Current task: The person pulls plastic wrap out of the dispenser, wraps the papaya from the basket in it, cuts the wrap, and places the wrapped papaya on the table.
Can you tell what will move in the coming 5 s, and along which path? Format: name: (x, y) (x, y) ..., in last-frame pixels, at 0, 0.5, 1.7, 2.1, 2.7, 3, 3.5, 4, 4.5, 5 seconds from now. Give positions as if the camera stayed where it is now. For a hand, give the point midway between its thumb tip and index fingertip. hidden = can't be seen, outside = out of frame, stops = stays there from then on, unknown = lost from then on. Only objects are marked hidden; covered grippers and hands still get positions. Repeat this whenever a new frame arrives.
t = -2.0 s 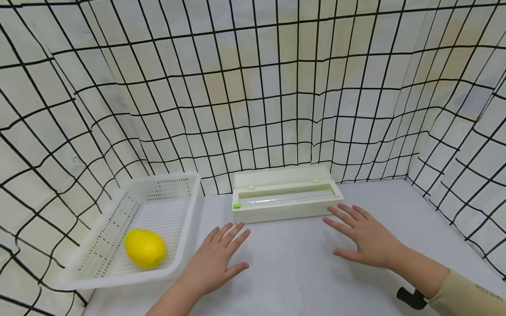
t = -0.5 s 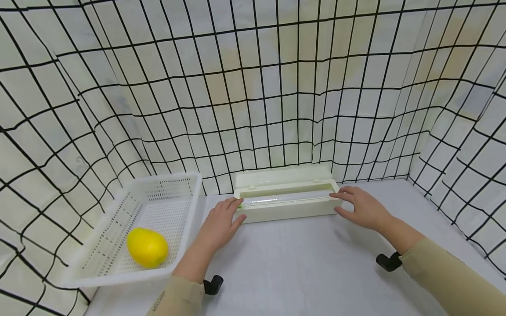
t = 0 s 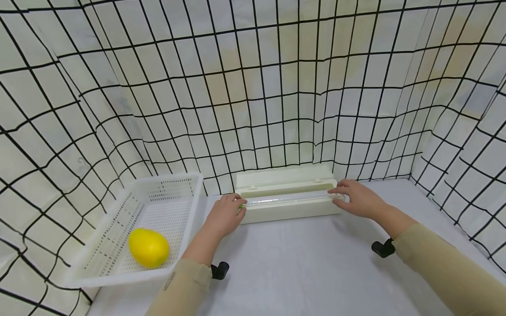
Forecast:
clear plastic wrap sheet: (288, 199) (288, 199) (288, 198) (287, 197) (287, 196) (288, 196) (288, 195) (288, 194) (288, 191) (288, 189)
left hand: (237, 204) (236, 205) (236, 198) (236, 194) (236, 194) (237, 198) (238, 195) (236, 192) (235, 189) (234, 186)
right hand: (322, 197) (321, 198) (320, 190) (317, 192) (317, 191) (319, 189) (319, 186) (321, 182) (321, 178) (322, 173)

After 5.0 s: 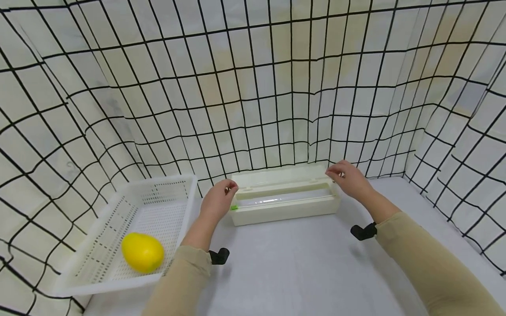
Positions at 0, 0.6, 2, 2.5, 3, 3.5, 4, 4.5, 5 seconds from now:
clear plastic wrap sheet: (283, 190) (283, 186) (283, 180) (282, 176) (283, 174) (283, 172) (282, 168) stops
left hand: (229, 187) (228, 181) (223, 168) (221, 162) (220, 157) (218, 150) (216, 145) (214, 139) (214, 145)
right hand: (317, 173) (318, 166) (320, 154) (321, 149) (322, 143) (324, 138) (326, 130) (330, 123) (337, 128)

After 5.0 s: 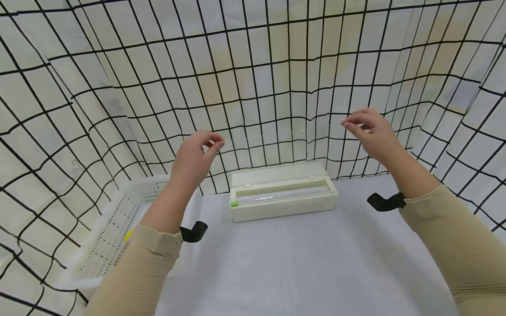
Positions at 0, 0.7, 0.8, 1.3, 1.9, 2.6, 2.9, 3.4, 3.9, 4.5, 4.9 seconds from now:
clear plastic wrap sheet: (282, 164) (289, 190) (291, 197) (294, 228) (293, 242) (293, 244) stops
left hand: (214, 143) (215, 197) (216, 209) (231, 274) (237, 296) (239, 301) (238, 304) (237, 312) (228, 314) (217, 270) (206, 241)
right hand: (333, 125) (356, 178) (358, 191) (358, 248) (350, 278) (345, 282) (349, 285) (353, 287) (348, 277) (332, 251) (327, 226)

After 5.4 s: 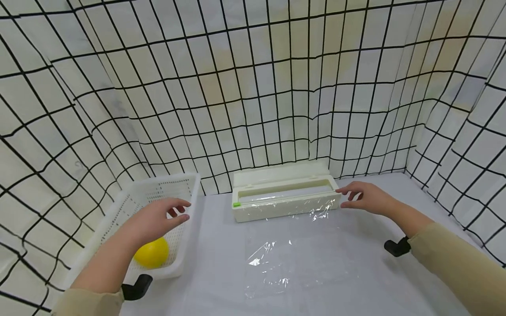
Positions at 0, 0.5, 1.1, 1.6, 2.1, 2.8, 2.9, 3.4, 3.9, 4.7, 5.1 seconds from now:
yellow papaya: (151, 252) (151, 252) (151, 248) (155, 244) (155, 241) (163, 201) (167, 198) (220, 195) (275, 217) (290, 228) (288, 228)
left hand: (181, 212) (154, 227) (138, 243) (149, 242) (153, 235) (158, 197) (162, 194) (212, 192) (265, 214) (280, 225) (278, 225)
right hand: (328, 199) (324, 190) stops

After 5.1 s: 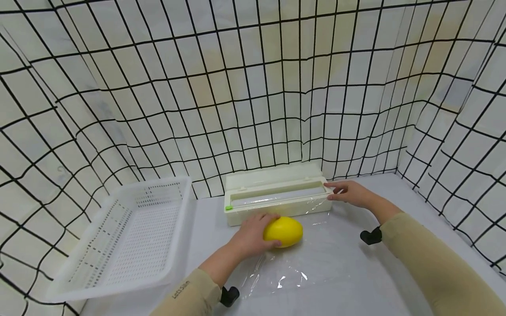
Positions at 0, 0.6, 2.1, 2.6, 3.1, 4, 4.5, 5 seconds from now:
clear plastic wrap sheet: (288, 254) (288, 254) (288, 254) (288, 254) (288, 256) (286, 247) (285, 232) (284, 229)
left hand: (271, 228) (271, 230) (245, 262) (236, 298) (234, 299) (232, 277) (231, 242) (232, 230)
right hand: (315, 191) (317, 191) (323, 240) (328, 274) (328, 278) (326, 268) (321, 235) (314, 216)

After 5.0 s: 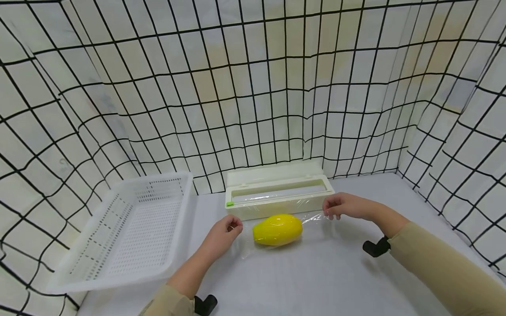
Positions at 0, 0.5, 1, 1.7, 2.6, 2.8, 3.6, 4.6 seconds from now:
yellow papaya: (277, 230) (277, 230) (277, 230) (275, 234) (276, 230) (276, 229) (275, 230) (274, 174)
clear plastic wrap sheet: (285, 226) (284, 227) (283, 226) (275, 225) (273, 222) (273, 220) (271, 220) (276, 186)
left hand: (233, 226) (236, 227) (235, 227) (235, 226) (219, 197) (221, 197) stops
right hand: (315, 213) (311, 216) (298, 210) (265, 238) (265, 233) (266, 234) (264, 228) (264, 174)

